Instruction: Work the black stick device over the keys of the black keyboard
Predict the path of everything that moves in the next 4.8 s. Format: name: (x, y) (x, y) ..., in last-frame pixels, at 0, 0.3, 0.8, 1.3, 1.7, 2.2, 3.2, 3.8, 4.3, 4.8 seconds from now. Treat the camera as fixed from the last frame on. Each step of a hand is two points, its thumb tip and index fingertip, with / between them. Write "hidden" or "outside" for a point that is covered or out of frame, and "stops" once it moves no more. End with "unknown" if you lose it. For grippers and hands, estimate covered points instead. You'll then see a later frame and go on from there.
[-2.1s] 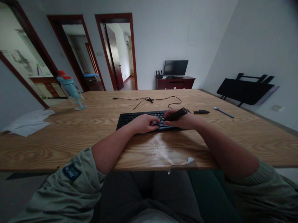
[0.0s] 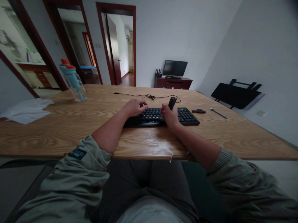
black stick device: (171, 106) (167, 106) (173, 106) (172, 107) (175, 108) (178, 109) (172, 109) (172, 108) (167, 107) (165, 102)
left hand: (146, 107)/(147, 108) (146, 107)/(147, 109) (147, 107)/(147, 109) (161, 123)/(160, 123) (161, 122)/(162, 122) (162, 122)/(160, 124) (162, 121)/(163, 124) (143, 104)/(142, 106) (142, 104)/(142, 107) (139, 102)/(138, 105)
right hand: (163, 103)/(163, 109) (159, 104)/(159, 111) (166, 102)/(165, 109) (166, 106)/(165, 110) (168, 106)/(169, 112) (167, 111)/(171, 116) (165, 103)/(166, 112) (163, 105)/(165, 112) (158, 105)/(163, 112) (158, 102)/(162, 109)

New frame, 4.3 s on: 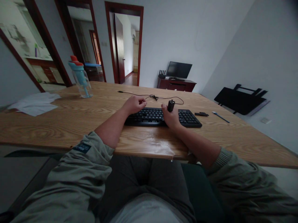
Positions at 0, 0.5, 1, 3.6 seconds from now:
left hand: (146, 103)/(145, 106) (143, 101)/(142, 104) (142, 100)/(142, 103) (130, 101)/(128, 104)

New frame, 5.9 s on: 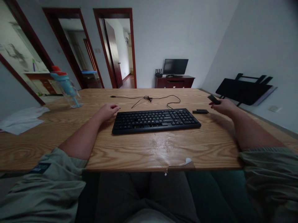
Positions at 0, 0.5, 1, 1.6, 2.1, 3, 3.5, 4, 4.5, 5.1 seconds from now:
black stick device: (216, 101) (191, 121) (190, 119) (183, 107) (182, 109) (173, 106) (178, 110) (174, 107) (173, 109) (166, 105)
left hand: (121, 108)/(120, 111) (125, 111)/(124, 116) stops
right hand: (211, 106)/(210, 105) (188, 129)/(184, 117) (186, 124)/(184, 117) (168, 112)/(173, 116) (169, 114)/(173, 117) (164, 112)/(168, 116) (166, 115)/(168, 116) (163, 111)/(165, 112) (162, 111)/(165, 113) (156, 107)/(161, 111)

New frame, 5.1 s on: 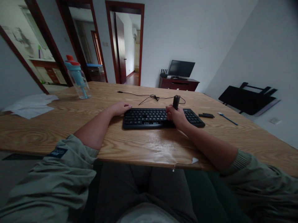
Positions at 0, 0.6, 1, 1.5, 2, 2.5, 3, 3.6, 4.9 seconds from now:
black stick device: (176, 105) (190, 109) (191, 108) (189, 109) (190, 113) (183, 109) (180, 108) (178, 109) (179, 101)
right hand: (166, 106)/(169, 110) (178, 107)/(177, 116) (177, 108)/(179, 117) (175, 111)/(180, 119) (175, 116)/(178, 120) (173, 115)/(176, 118) (168, 109)/(171, 118) (167, 109)/(172, 117) (169, 105)/(175, 108)

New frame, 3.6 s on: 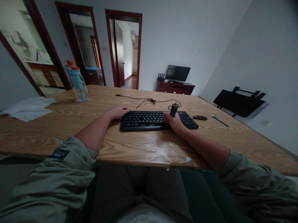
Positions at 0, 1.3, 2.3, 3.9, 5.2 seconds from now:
black stick device: (173, 111) (174, 105) (174, 120) (193, 110) (201, 103)
right hand: (163, 112)/(168, 119) (165, 108)/(170, 111) (172, 124)/(169, 121) (191, 115)/(192, 115) (197, 107)/(198, 107)

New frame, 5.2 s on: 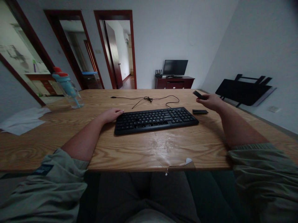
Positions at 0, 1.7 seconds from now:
black stick device: (200, 96) (202, 107)
right hand: (196, 101)/(197, 101) (195, 114)/(197, 113)

